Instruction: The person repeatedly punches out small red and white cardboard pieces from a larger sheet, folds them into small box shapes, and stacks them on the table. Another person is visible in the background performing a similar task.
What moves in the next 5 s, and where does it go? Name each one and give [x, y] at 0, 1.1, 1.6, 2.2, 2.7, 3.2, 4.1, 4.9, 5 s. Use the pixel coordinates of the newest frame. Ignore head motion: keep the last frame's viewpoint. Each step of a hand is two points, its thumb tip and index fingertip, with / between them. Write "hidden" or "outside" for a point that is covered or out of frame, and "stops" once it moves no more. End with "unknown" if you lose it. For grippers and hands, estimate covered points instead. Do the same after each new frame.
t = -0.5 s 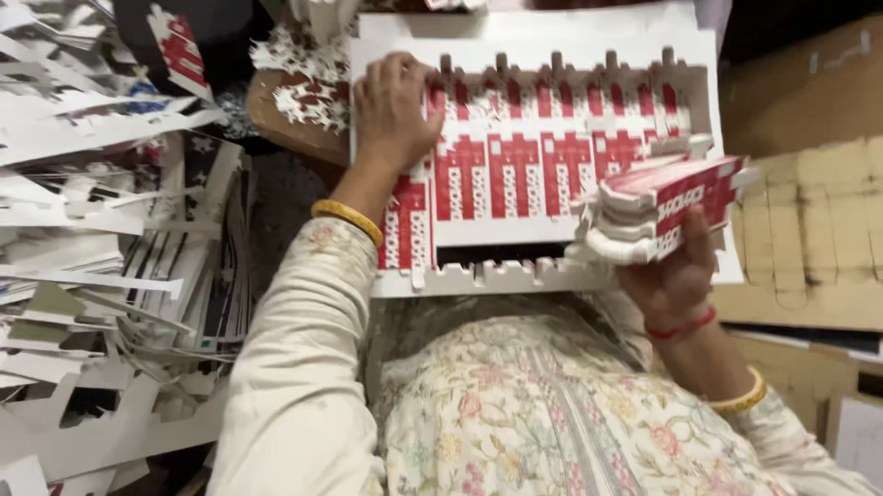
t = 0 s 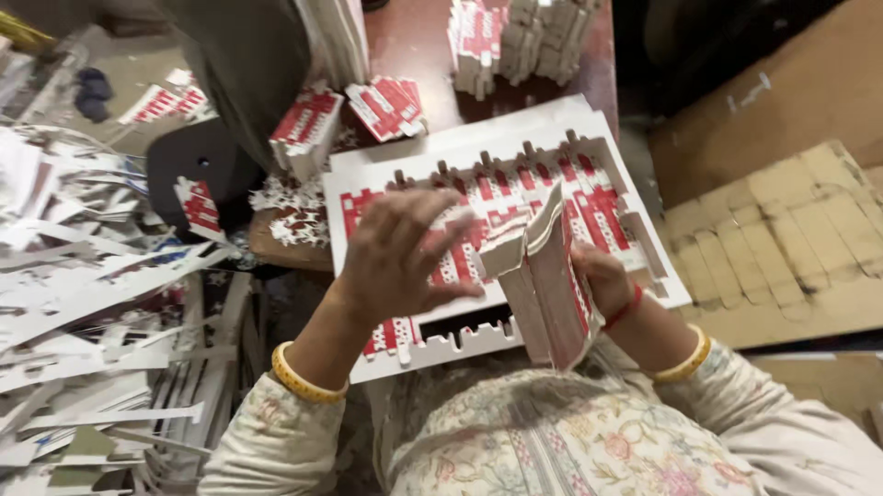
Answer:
stack of red and white carton blanks: [545, 282] [528, 332] [534, 352] [508, 276] [467, 292] [501, 316] [519, 350] [508, 331] [507, 330]
left hand: [478, 297]/[466, 211] [500, 348]/[498, 320] [508, 352]/[455, 339] [236, 345]/[216, 345] [426, 354]/[373, 280] [479, 326]/[470, 289] [489, 350]/[474, 334] [488, 364]/[450, 348] [487, 356]/[455, 343]
right hand: [573, 250]/[520, 237] [548, 325]/[486, 327] [554, 353]/[490, 313] [513, 322]/[506, 236] [496, 304]/[476, 248] [515, 312]/[495, 281] [527, 337]/[502, 322] [533, 318]/[513, 287] [524, 326]/[510, 289]

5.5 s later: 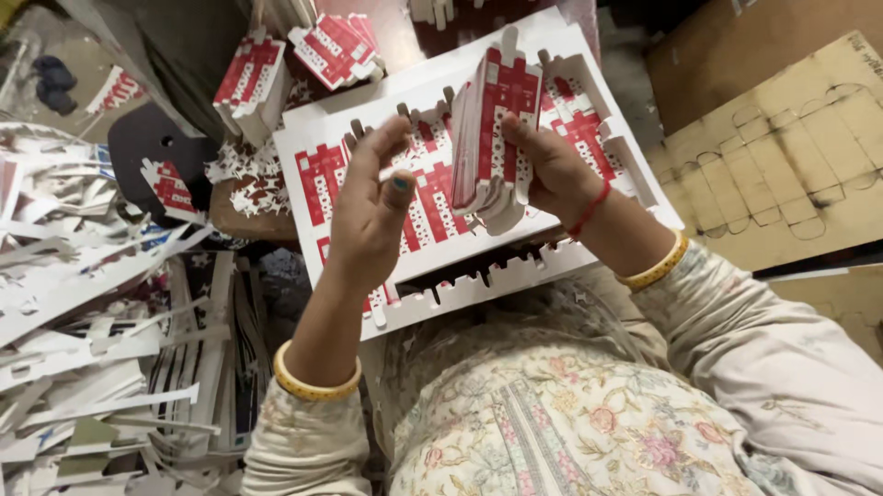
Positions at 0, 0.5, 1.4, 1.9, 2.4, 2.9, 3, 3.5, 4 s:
stack of red and white carton blanks: [494, 131] [505, 148] [442, 180] [463, 176] [470, 167] [496, 178] [501, 177] [503, 206] [499, 213]
left hand: [393, 193]/[396, 135] [476, 235]/[442, 190] [432, 223]/[406, 142] [442, 221]/[415, 150] [456, 205]/[417, 136] [450, 192]/[434, 165] [459, 201]/[443, 173] [462, 211]/[453, 204] [446, 202]/[459, 215]
right hand: [512, 117]/[479, 124] [543, 108]/[486, 118] [445, 218]/[420, 128] [492, 212]/[500, 110] [487, 201]/[506, 151] [497, 213]/[532, 151] [501, 207]/[535, 147] [520, 229]/[540, 162] [520, 231]/[535, 169]

